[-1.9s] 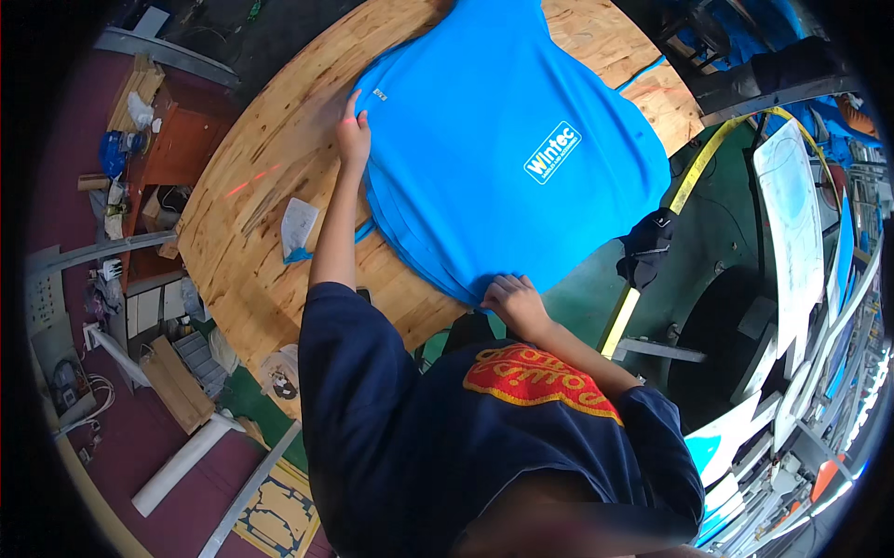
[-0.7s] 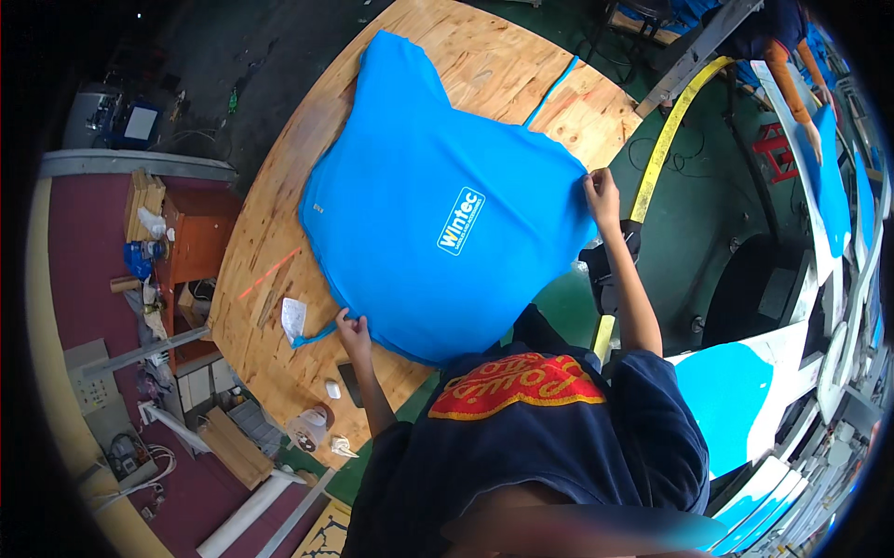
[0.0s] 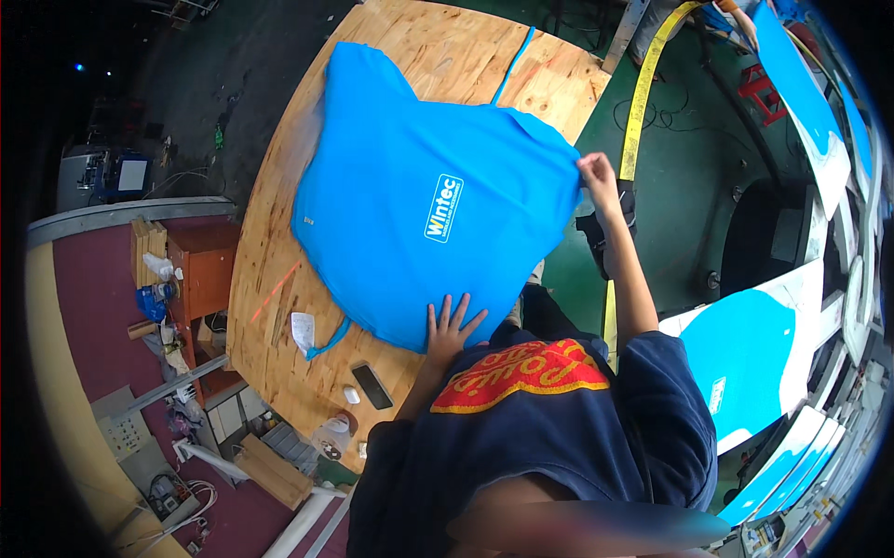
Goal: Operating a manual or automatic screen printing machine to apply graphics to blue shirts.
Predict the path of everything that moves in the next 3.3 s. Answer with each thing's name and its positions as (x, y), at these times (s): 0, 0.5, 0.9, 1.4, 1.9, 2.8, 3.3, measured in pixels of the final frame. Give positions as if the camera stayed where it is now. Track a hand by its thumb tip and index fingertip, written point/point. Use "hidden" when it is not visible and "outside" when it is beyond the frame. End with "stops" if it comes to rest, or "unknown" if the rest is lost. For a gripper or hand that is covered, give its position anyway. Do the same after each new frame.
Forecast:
blue Wintec fabric panel: (738, 360) (738, 360) (738, 360) (738, 360) (738, 360) (737, 465) (727, 502)
left hand: (487, 340)/(483, 309) (482, 345)/(488, 323) (476, 364)/(470, 353) (471, 387)/(463, 382) (590, 399)/(592, 389) (745, 435)/(760, 423) (578, 431)/(588, 430)
right hand: (577, 160)/(582, 161) (582, 151)/(587, 155) (591, 179)/(601, 173) (666, 403)/(670, 395) (755, 427)/(752, 409) outside/(758, 544) unknown

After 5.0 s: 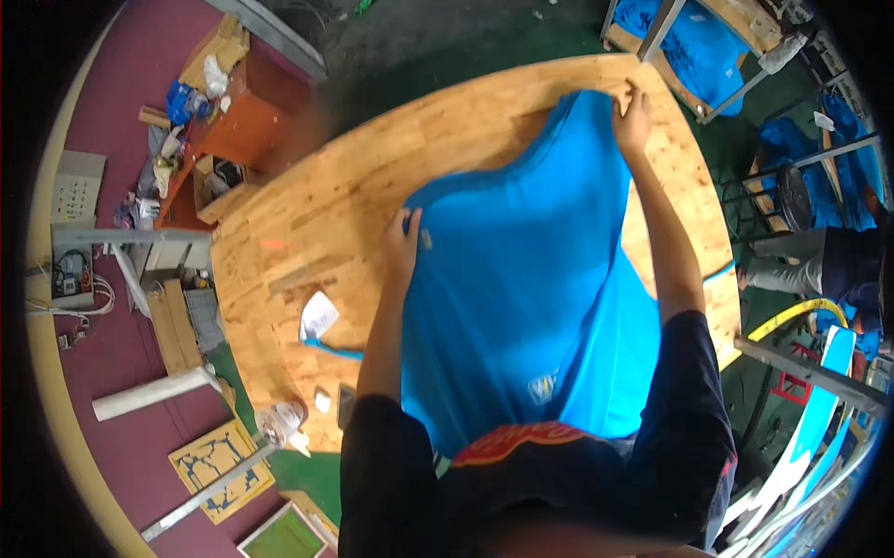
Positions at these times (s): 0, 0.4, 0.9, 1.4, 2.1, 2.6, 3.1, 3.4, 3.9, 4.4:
blue Wintec fabric panel: (520, 293) (526, 305) (524, 325) (522, 325) (525, 322) (526, 326) (529, 325) (538, 316) stops
left hand: (419, 211)/(412, 213) (414, 224)/(404, 207) (406, 216)/(408, 196) (472, 280)/(487, 267) (647, 335)/(653, 333) (578, 397)/(602, 378) (437, 438)/(452, 433) (377, 368)/(375, 360) (574, 552)/(593, 554) outside
right hand: (614, 95)/(624, 85) (486, 432)/(492, 427) (458, 454)/(457, 450) (528, 436)/(543, 435) (644, 415)/(644, 416) (631, 418)/(649, 416) (547, 451)/(560, 442) (523, 513)/(529, 506) outside outside

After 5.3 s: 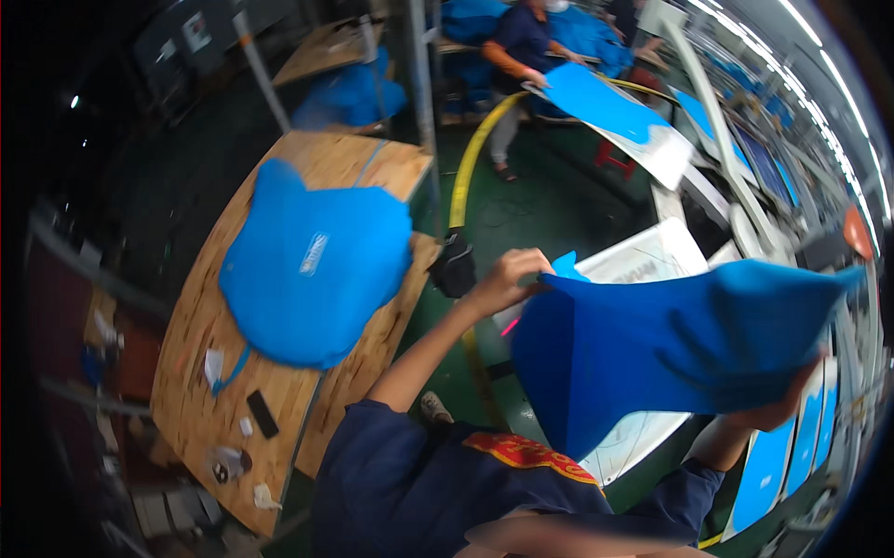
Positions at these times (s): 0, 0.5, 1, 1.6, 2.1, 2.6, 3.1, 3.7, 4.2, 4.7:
blue Wintec fabric panel: (650, 349) (524, 273) (305, 227) (299, 256) (306, 264) (319, 277) (310, 275) (294, 261) (301, 265) (311, 255)
left hand: (553, 293)/(554, 281) (274, 311)/(257, 306) (170, 270)/(172, 274) (214, 269)/(218, 275) (224, 273)/(225, 278) (230, 275)/(223, 270) (223, 275)/(220, 263) (251, 296)/(249, 286) (296, 283)/(294, 280) (359, 197)/(362, 189)
right hand: (805, 365)/(779, 317) (824, 138)/(810, 125) outside (290, 145)/(285, 155) (284, 153)/(288, 154) (302, 313)/(301, 306) (307, 351)/(303, 348) (329, 289)/(327, 285) (386, 216)/(393, 215) (395, 200)/(397, 198)

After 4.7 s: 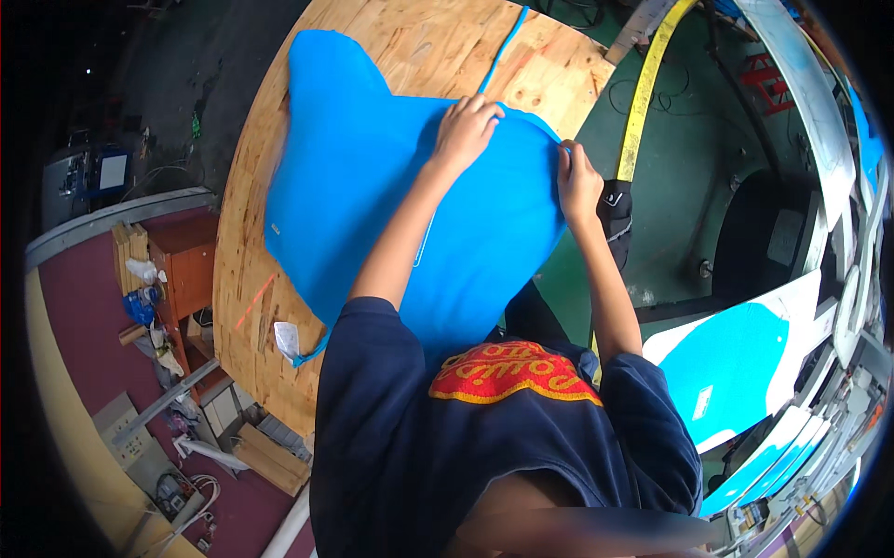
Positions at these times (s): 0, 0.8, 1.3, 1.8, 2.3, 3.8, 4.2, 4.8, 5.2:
blue Wintec fabric panel: (412, 209) (400, 223) (400, 223) (400, 223) (400, 223) (400, 223) (400, 223) hidden hidden
blue Wintec fabric panel: (724, 370) (724, 370) (724, 370) (724, 370) (707, 330) (713, 417) (482, 238) (398, 186) (407, 198)
left hand: (496, 124)/(503, 110) (492, 359)/(501, 344) (498, 331)/(512, 312) (735, 469)/(738, 472) outside outside (255, 465)/(242, 458) (247, 209)/(254, 217) (268, 204)/(268, 208)
right hand: (563, 150)/(568, 147) (545, 261)/(566, 237) (613, 385)/(631, 371) (711, 450)/(714, 445) (744, 413)/(744, 397) unknown

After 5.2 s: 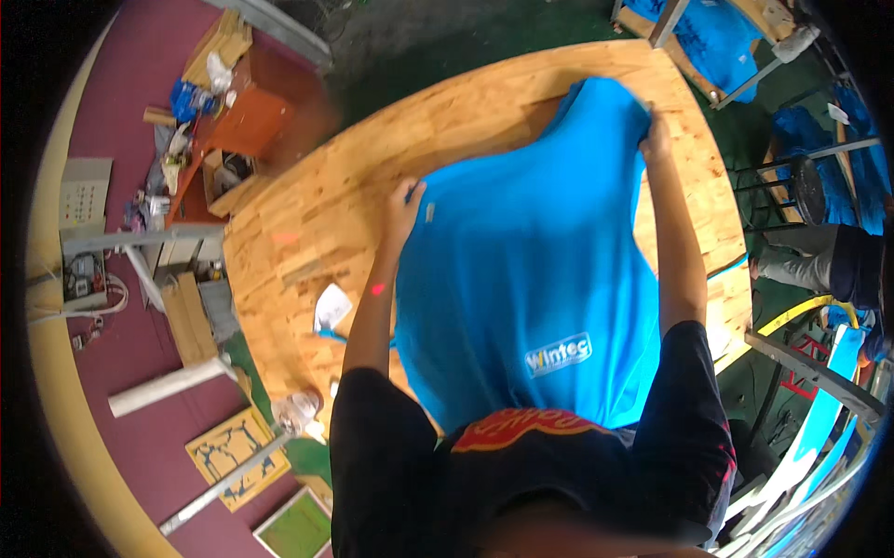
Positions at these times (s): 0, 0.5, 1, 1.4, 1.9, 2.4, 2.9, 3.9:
blue Wintec fabric panel: (528, 272) (539, 298) (525, 332) (534, 321) (555, 310) (550, 319) (531, 308) (535, 324)
left hand: (430, 182)/(423, 181) (422, 204)/(414, 182) (453, 414)/(459, 411) (480, 412)/(483, 413) (653, 356)/(664, 355) (568, 371)/(584, 352) (414, 363)/(407, 357) (422, 346)/(413, 327)
right hand: (657, 106)/(648, 101) (490, 417)/(497, 410) (475, 438)/(476, 432) (590, 420)/(593, 418) (661, 402)/(662, 405) (664, 393)/(664, 393) (679, 348)/(683, 346) (502, 437)/(504, 436)

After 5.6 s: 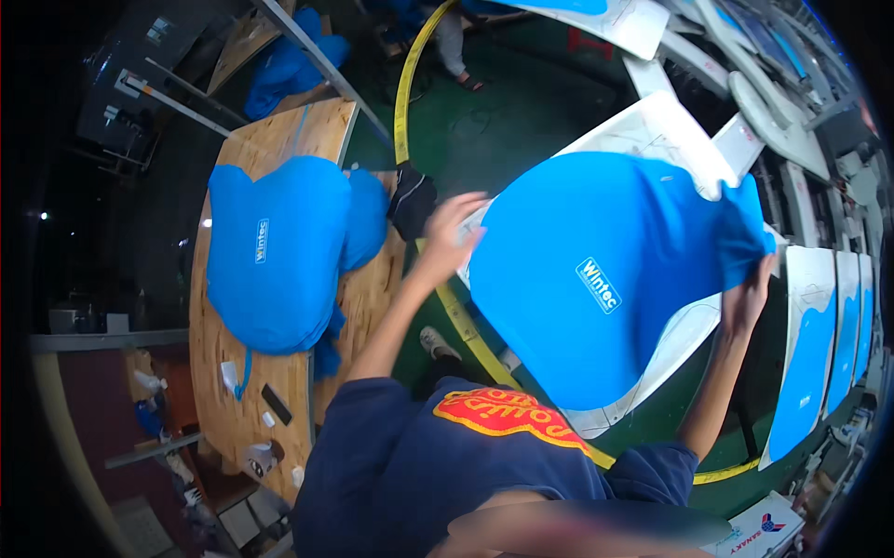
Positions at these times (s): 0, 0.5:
blue Wintec fabric panel: (601, 265) (637, 344)
left hand: (450, 239)/(453, 215) (421, 269)/(414, 252)

